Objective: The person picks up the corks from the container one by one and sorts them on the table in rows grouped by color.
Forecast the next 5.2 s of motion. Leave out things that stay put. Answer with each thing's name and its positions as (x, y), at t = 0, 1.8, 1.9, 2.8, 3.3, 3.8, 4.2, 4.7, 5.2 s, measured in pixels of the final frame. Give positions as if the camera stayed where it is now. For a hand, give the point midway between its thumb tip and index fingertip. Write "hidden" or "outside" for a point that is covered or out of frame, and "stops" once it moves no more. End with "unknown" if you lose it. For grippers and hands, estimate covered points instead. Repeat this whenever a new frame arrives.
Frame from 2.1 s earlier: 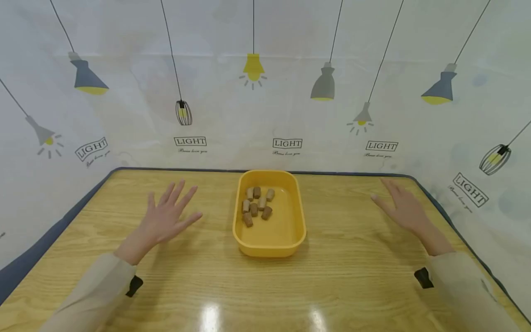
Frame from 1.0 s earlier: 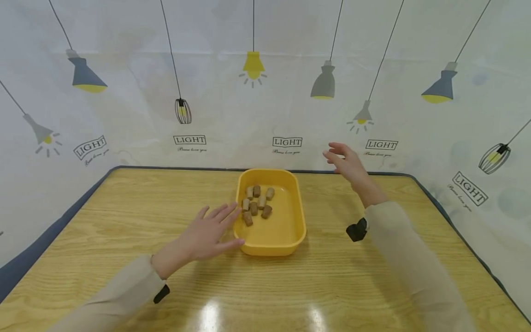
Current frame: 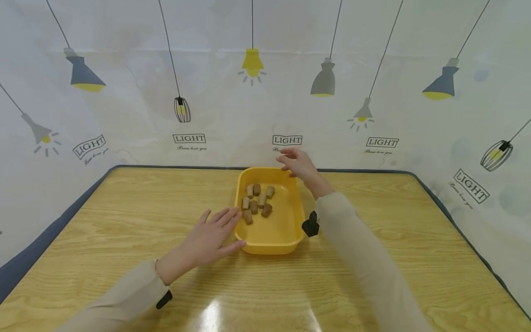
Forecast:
light tan cork: (270, 192) (269, 192) (269, 192) (272, 176) (285, 167) (298, 172) (309, 179) (313, 191) (314, 196)
right hand: (279, 155) (271, 189) (271, 190) (273, 175) (284, 167) (298, 172) (307, 178) (311, 188) (313, 192)

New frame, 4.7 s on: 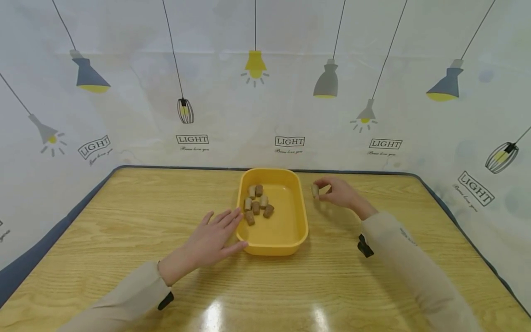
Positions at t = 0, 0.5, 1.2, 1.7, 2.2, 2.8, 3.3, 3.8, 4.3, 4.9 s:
right hand: (313, 189) (315, 194) (316, 196) (316, 196) (311, 178) (289, 165) (274, 166) (256, 172) (253, 177) (258, 188)

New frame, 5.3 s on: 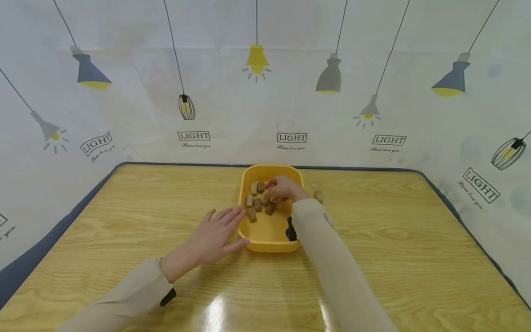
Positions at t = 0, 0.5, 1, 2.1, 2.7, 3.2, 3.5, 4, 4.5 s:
light tan cork: (265, 199) (266, 198) (266, 197) (269, 177) (285, 171) (300, 174) (312, 177) (328, 183) (336, 194)
right hand: (266, 192) (265, 197) (264, 197) (270, 177) (284, 172) (298, 174) (309, 176) (325, 182) (332, 191)

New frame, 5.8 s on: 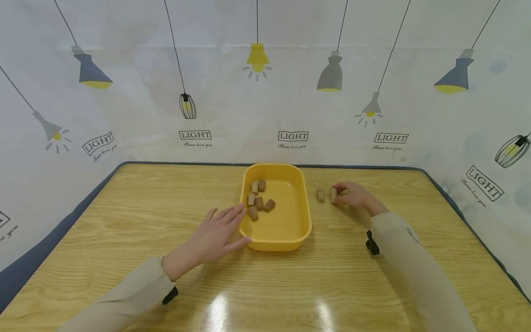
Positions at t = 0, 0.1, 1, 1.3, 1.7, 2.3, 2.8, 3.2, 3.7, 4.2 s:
right hand: (331, 192) (331, 192) (329, 177) (317, 167) (293, 160) (264, 165) (258, 170) (258, 178) (256, 183) (255, 185)

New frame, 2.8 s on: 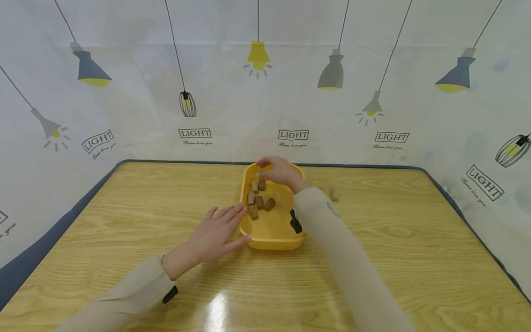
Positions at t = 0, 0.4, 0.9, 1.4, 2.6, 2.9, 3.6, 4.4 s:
light tan cork: (255, 185) (255, 185) (255, 185) (255, 186) (257, 187) (257, 186) (257, 186) (264, 167)
right hand: (258, 169) (258, 177) (256, 182) (256, 184) (258, 186) (257, 186) (255, 186) (263, 167)

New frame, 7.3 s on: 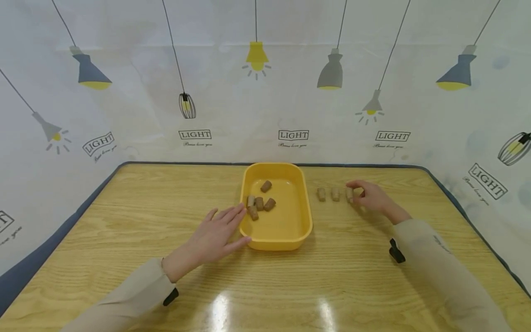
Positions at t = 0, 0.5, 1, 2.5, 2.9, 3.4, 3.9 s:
right hand: (346, 191) (348, 191) (349, 191) (293, 160) (276, 161) (258, 166) (254, 178)

